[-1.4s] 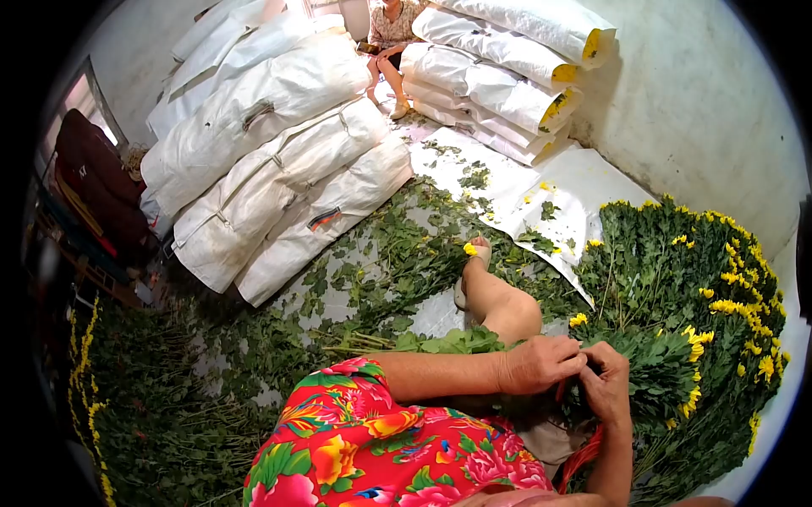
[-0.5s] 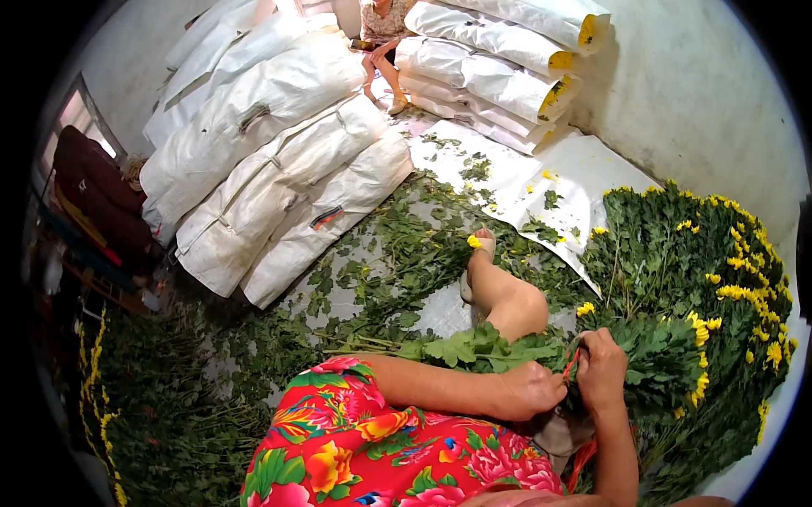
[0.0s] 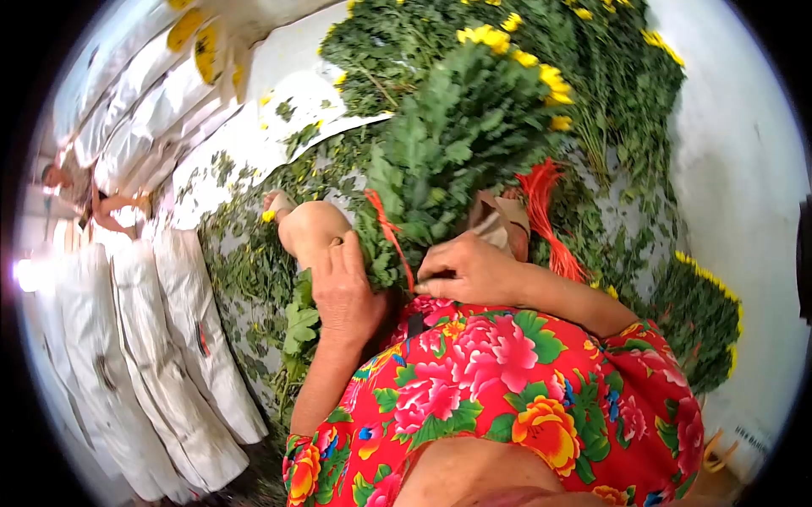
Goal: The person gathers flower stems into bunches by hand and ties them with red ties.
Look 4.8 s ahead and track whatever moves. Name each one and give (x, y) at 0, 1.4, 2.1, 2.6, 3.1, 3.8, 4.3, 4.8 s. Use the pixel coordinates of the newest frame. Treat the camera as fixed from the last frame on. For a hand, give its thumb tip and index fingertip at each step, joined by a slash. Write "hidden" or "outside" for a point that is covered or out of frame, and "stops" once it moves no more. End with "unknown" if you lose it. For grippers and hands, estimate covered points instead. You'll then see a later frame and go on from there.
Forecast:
bunch of yellow chrysanthemums: (425, 184) (687, 381) hidden hidden hidden hidden hidden hidden
bunch of yellow chrysanthemums: hidden hidden hidden hidden (491, 87) (482, 127) (495, 135) (479, 133)
single red tie: (388, 232) (687, 354) hidden hidden hidden hidden hidden hidden
left hand: (379, 278)/(349, 232) (341, 173)/(336, 145) (299, 188)/(292, 167) (312, 218)/(308, 197) (365, 205)/(365, 186) (488, 116)/(500, 121) (518, 131)/(523, 137) (500, 131)/(506, 134)
right hand: (426, 290)/(431, 281) (689, 375)/(703, 388) (665, 238)/(673, 230) (546, 151)/(540, 137) (584, 152)/(582, 140) (648, 131)/(677, 122) (613, 134)/(632, 112) (581, 148)/(587, 135)

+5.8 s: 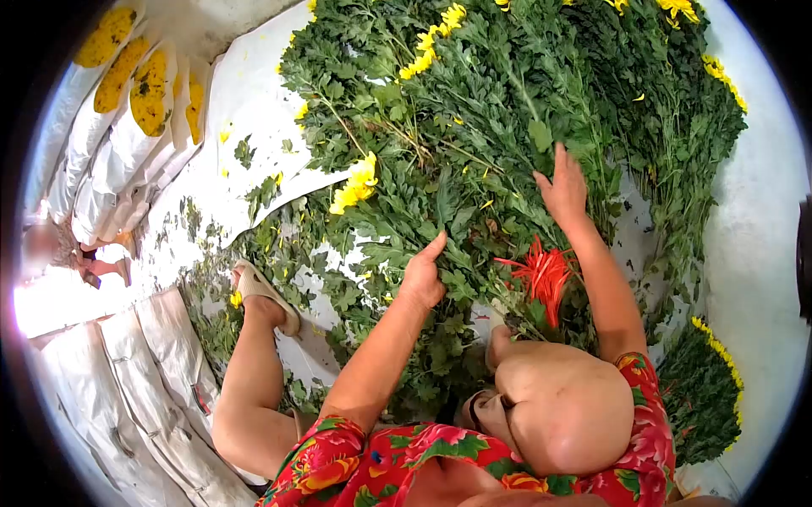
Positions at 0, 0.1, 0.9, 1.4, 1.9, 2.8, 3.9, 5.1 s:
bunch of yellow chrysanthemums: (425, 231) (422, 230) (404, 234) (403, 232) (411, 210) (395, 250) (382, 246) (379, 226)
left hand: (443, 231)/(458, 232) (442, 230)/(458, 227) (419, 236)/(437, 228) (416, 233)/(433, 227) (412, 225)/(430, 220) (410, 245)/(427, 240) (390, 250)/(402, 248) (390, 223)/(401, 217)
right hand: (544, 165)/(559, 146) (546, 168)/(557, 154) (525, 220)/(527, 198) (536, 175)/(539, 160) (512, 268)/(506, 249) (495, 226)/(492, 208) (470, 291)/(456, 273) (493, 301)/(462, 282)

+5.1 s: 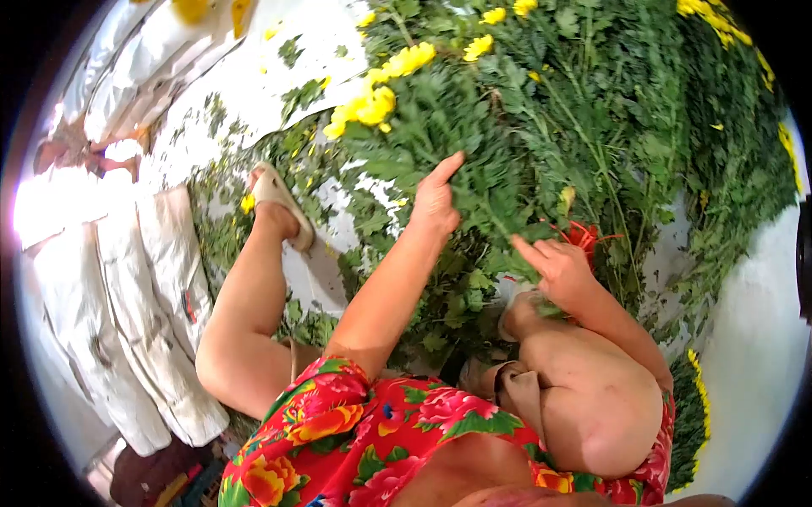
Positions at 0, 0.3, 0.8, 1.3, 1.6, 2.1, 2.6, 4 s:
bunch of yellow chrysanthemums: (444, 152) (448, 170) (448, 167) (455, 146) (466, 149) (478, 147) (481, 157) (442, 187)
left hand: (458, 152)/(469, 149) (454, 164)/(464, 162) (457, 165)/(467, 161) (444, 146)/(464, 145) (455, 165)/(475, 155) (476, 169)/(499, 159) (488, 183)/(506, 170) (457, 179)/(469, 179)
right hand: (543, 268)/(519, 238) (593, 152)/(605, 134) (603, 143)/(609, 133) (564, 248)/(557, 220) (540, 240)/(551, 191) (542, 193)/(536, 161) (532, 203)/(533, 165) (560, 121)/(567, 96)

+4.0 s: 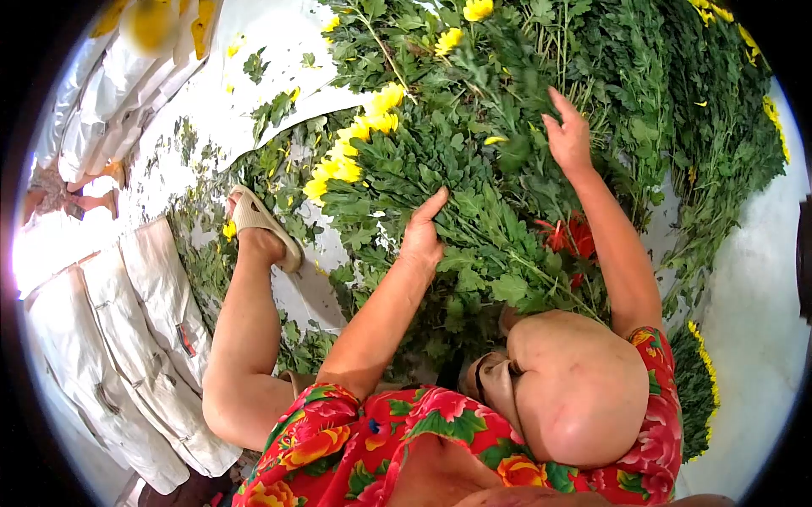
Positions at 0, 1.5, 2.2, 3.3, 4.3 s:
bunch of yellow chrysanthemums: (429, 196) (491, 158) (484, 179) (463, 188) (460, 155)
left hand: (444, 187)/(456, 185) (514, 188)/(522, 175) (486, 174)/(488, 169) (465, 180)/(471, 176) (493, 191)/(514, 177)
right hand: (544, 113)/(550, 86) (535, 237)/(538, 193) (648, 121)/(665, 107) (575, 172)/(580, 149) (549, 230)/(532, 187)

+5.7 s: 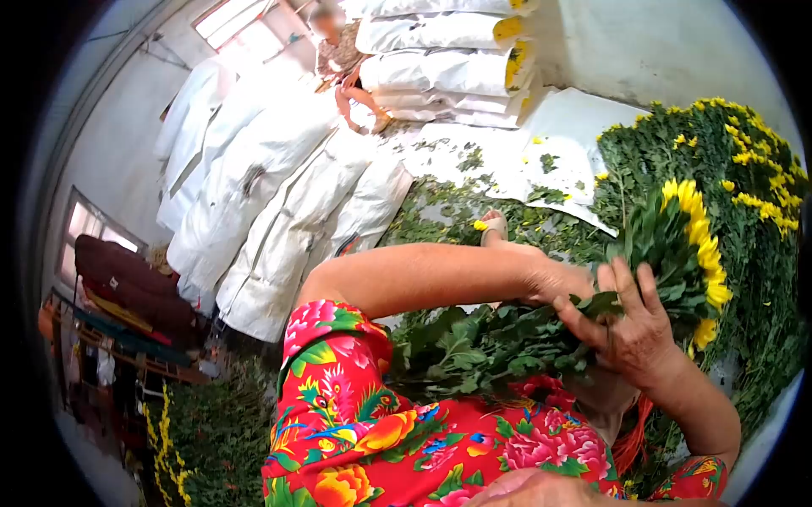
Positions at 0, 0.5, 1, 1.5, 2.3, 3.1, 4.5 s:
bunch of yellow chrysanthemums: (590, 304) (620, 307) (619, 307) (626, 304) (631, 277) (589, 262) (582, 253)
bundle of red ties: (633, 435) (633, 435) (633, 435) (650, 411) (726, 336) (648, 401) (657, 393)
left hand: (509, 256)/(588, 278) (593, 305)/(618, 218) (586, 309)/(598, 274) (582, 309)/(585, 282) (582, 304)/(592, 277) (541, 307)/(549, 282) (543, 306)/(551, 279)
right hand: (594, 318)/(560, 298) (668, 312)/(648, 282) (678, 315)/(686, 275) (659, 381)/(661, 384) (763, 339)/(757, 328) (641, 415)/(645, 419) (741, 293)/(724, 306)

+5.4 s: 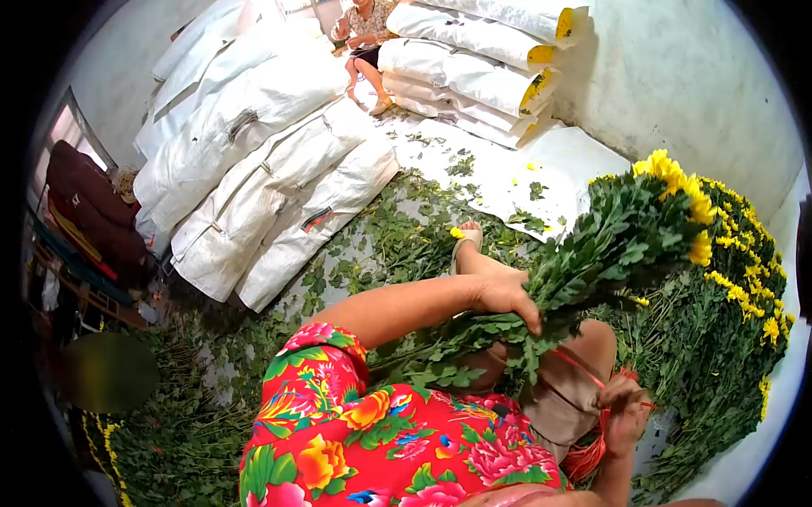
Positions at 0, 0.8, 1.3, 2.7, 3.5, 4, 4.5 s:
bunch of yellow chrysanthemums: (565, 279) (575, 266) (585, 304) (571, 366) (571, 366) (571, 366) (566, 362)
single red tie: (599, 384) (628, 368) (643, 365) (588, 328) (585, 333) (566, 344) (561, 331)
left hand: (534, 331)/(547, 327) (529, 294)/(545, 304) (548, 317)/(556, 321) (556, 344)/(559, 337) (562, 314)/(553, 332) (563, 350)/(563, 346) (563, 346)/(557, 338)
right hand: (646, 389)/(610, 399) (635, 366)/(621, 363) (647, 359)/(617, 351) (610, 303)/(582, 319) (621, 312)/(589, 322) (593, 290)/(575, 299) (576, 338)/(577, 331)

